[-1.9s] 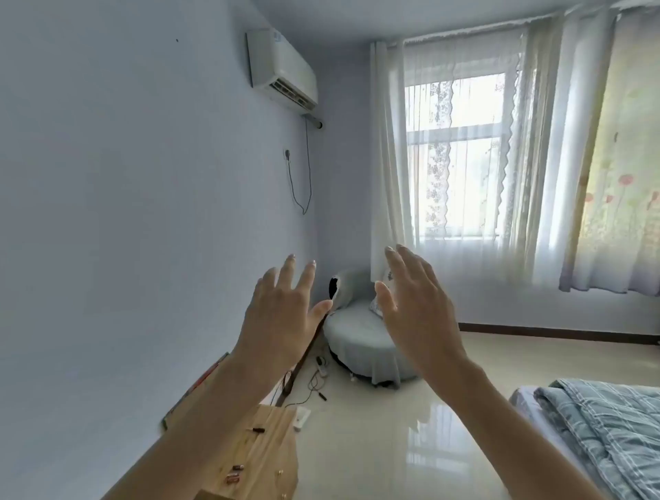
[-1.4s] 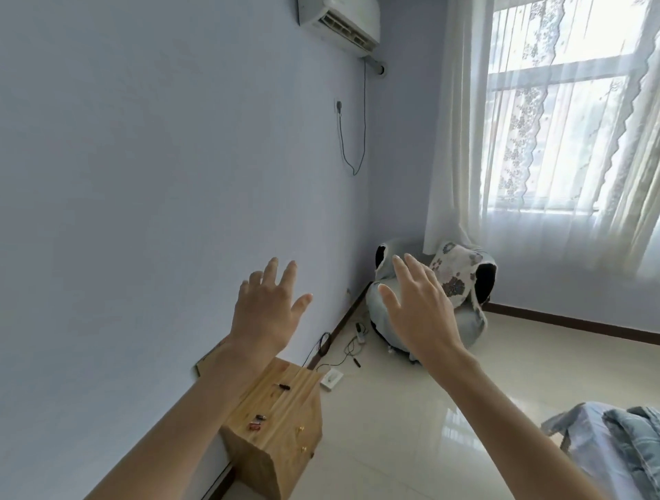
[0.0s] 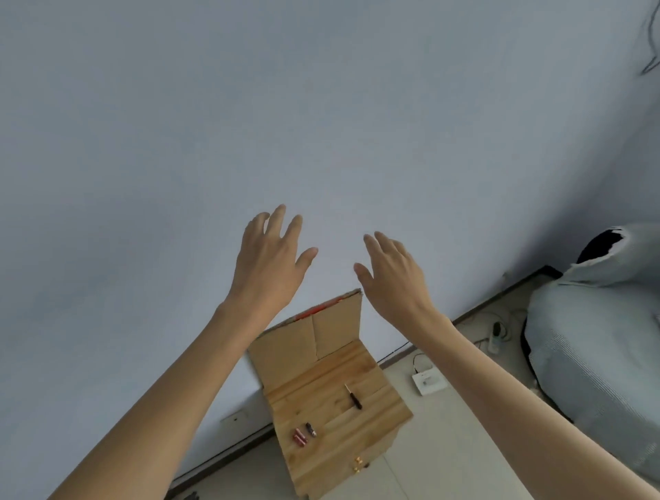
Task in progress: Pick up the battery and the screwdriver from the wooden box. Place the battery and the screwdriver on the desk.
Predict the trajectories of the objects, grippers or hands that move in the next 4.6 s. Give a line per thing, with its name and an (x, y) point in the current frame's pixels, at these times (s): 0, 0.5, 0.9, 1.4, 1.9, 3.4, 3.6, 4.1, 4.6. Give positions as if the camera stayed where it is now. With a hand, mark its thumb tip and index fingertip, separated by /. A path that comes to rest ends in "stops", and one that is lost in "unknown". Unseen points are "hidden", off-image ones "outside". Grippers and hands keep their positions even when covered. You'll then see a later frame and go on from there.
bunch of red and blue batteries: (304, 434) (304, 434) (304, 434) (304, 434) (308, 433) (315, 425) (315, 422) (331, 380) (475, 321)
small black-handled screwdriver: (354, 398) (354, 398) (354, 398) (354, 398) (350, 396) (351, 398) (350, 398) (359, 371) (522, 340)
left hand: (313, 247)/(295, 218) (304, 352)/(290, 336) (308, 411)/(296, 392) (316, 454)/(303, 426) (315, 441)/(308, 419) (324, 430)/(315, 421) (323, 427)/(315, 418) (340, 387)/(331, 374) (487, 334)/(480, 315)
right hand: (361, 261)/(370, 236) (348, 348)/(346, 336) (351, 386)/(350, 378) (353, 405)/(361, 394) (349, 408)/(355, 396) (360, 407)/(353, 394) (359, 407)/(353, 396) (359, 377)/(360, 379) (520, 352)/(521, 347)

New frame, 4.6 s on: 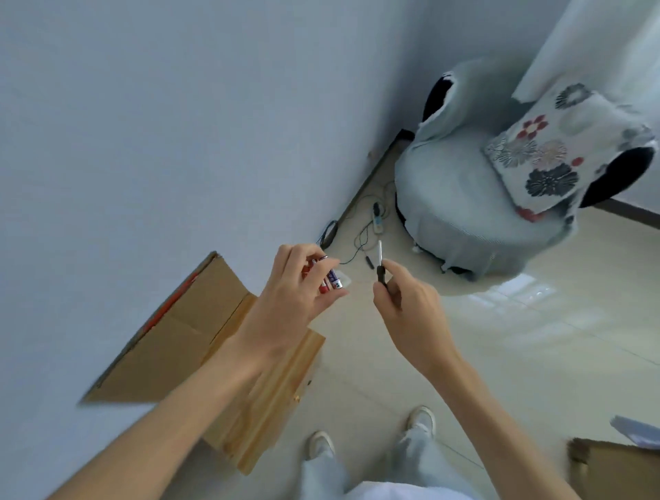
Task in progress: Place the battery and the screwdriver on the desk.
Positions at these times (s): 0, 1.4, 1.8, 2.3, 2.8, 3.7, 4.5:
bunch of red and blue batteries: (325, 276) outside outside outside outside outside hidden
small black-handled screwdriver: (381, 269) outside outside outside outside outside hidden
left hand: (343, 286)/(331, 261) outside outside outside outside outside unknown
right hand: (381, 284)/(381, 277) outside outside outside outside outside unknown

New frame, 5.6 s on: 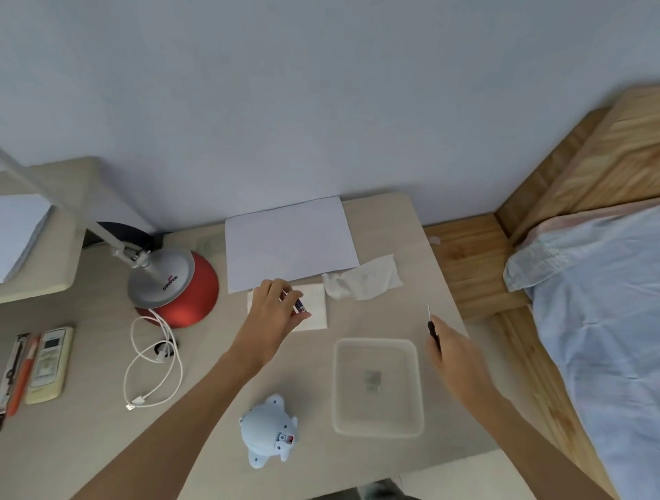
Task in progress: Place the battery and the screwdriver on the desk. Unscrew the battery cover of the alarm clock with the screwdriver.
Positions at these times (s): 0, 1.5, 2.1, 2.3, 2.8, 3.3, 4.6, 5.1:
small black-handled screwdriver: (432, 328) (434, 319) (317, 414) (310, 424) (310, 421) (307, 419) (320, 416) (319, 415)
light blue bear-shaped alarm clock: (269, 431) (269, 431) (272, 424) (271, 428) (276, 425) (280, 425) (288, 422) (288, 420)
light blue battery cover: (262, 428) (262, 428) (266, 425) (265, 429) (270, 426) (274, 426) (283, 421) (283, 420)
left hand: (304, 313)/(296, 299) (268, 440)/(256, 383) (285, 445)/(274, 405) (290, 447)/(275, 401) (294, 445)/(279, 397) (300, 444)/(283, 398) (306, 442)/(287, 394) (306, 443)/(288, 394)
right hand: (433, 335)/(430, 329) (436, 326)/(436, 307) (316, 417)/(312, 407) (309, 427)/(304, 420) (309, 422)/(306, 417) (302, 415)/(323, 412) (326, 411)/(323, 406) (311, 415)/(320, 406)

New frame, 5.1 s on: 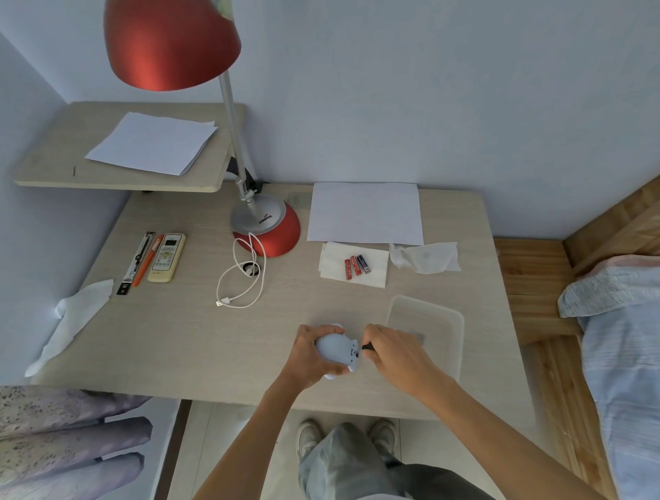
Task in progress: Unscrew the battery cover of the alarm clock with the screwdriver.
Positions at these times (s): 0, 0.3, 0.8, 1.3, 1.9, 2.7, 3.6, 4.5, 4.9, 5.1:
small black-handled screwdriver: (368, 347) (370, 350) (370, 352) (370, 354) (369, 355) (438, 322) (475, 365) stops
light blue bear-shaped alarm clock: (337, 350) (337, 350) (337, 350) (337, 351) (337, 351) (335, 351) (332, 351) (302, 348) (298, 339) (301, 340)
light blue battery cover: (333, 348) (333, 348) (333, 348) (332, 348) (333, 349) (331, 349) (327, 349) (297, 345) (291, 337) (295, 339)
left hand: (348, 372)/(340, 331) (348, 372)/(340, 330) (348, 372)/(341, 331) (349, 372)/(341, 332) (349, 373)/(342, 332) (350, 372)/(338, 332) (347, 373)/(338, 335) (307, 372)/(310, 334) (298, 357)/(306, 319) (286, 347)/(313, 324)
right hand: (362, 345)/(370, 341) (363, 353)/(370, 338) (360, 355)/(369, 341) (361, 355)/(368, 344) (367, 357)/(364, 345) (422, 321)/(421, 318) (473, 354)/(484, 355) (310, 372)/(323, 337) (303, 360)/(311, 337) (315, 354)/(315, 333)

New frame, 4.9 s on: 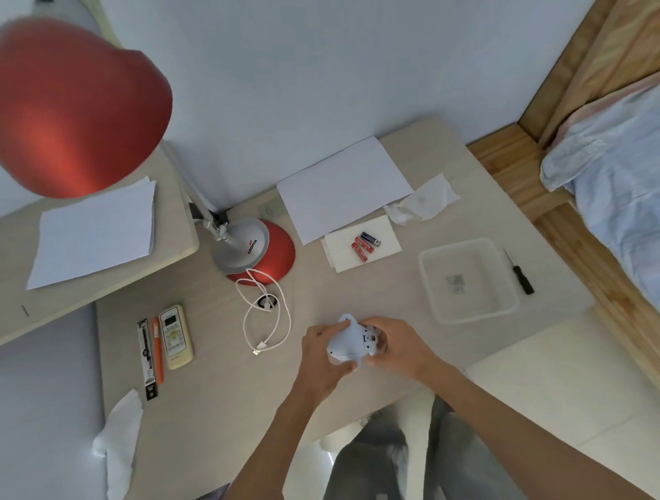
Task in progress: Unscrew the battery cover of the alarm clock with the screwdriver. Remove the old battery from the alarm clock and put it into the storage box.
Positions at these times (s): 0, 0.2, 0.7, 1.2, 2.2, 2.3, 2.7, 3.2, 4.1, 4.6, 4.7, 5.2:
light blue bear-shaped alarm clock: (354, 342) (356, 342) (368, 345) (365, 345) stops
light blue battery cover: (346, 344) (350, 344) (360, 346) (358, 346) (313, 354) (309, 359) (316, 366) (304, 369) stops
left hand: (364, 359)/(350, 320) (346, 356)/(359, 321) (354, 357)/(376, 325) (355, 357)/(373, 324) (318, 378)/(325, 345) (315, 383)/(320, 349) (337, 375)/(327, 333) (368, 363)/(354, 324) stops
right hand: (367, 358)/(361, 333) (375, 346)/(363, 327) (384, 345)/(367, 328) (383, 347)/(364, 324) (387, 346)/(369, 323) (388, 347)/(370, 323) (386, 349)/(370, 325) (382, 352)/(371, 324) (370, 339)/(373, 323) (369, 340)/(373, 317) (365, 343)/(371, 323) (378, 345)/(370, 323)

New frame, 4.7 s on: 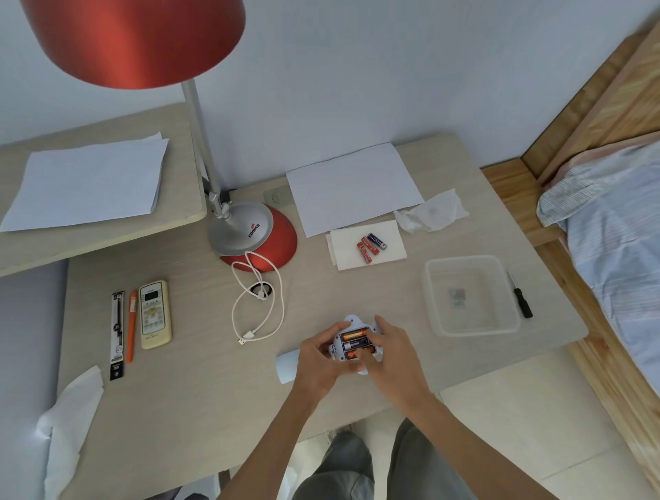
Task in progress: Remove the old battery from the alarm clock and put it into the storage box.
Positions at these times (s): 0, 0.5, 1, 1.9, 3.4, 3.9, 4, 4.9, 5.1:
orange and black battery: (354, 334) (354, 335) (355, 334) (353, 335) (433, 267) (450, 291) (455, 293) (445, 310) (445, 310)
left hand: (365, 364)/(348, 328) (365, 366)/(348, 328) (362, 364)/(346, 328) (350, 336)/(353, 314) (433, 274)/(441, 267) (449, 292)/(454, 278) (448, 289)/(451, 272) (356, 371)/(350, 323) (357, 370)/(347, 328)
right hand: (360, 346)/(367, 327) (372, 350)/(366, 327) (372, 351)/(370, 324) (370, 355)/(362, 328) (367, 349)/(365, 333) (368, 349)/(365, 330) (368, 349)/(364, 330) (369, 357)/(367, 335) (368, 355)/(366, 328)

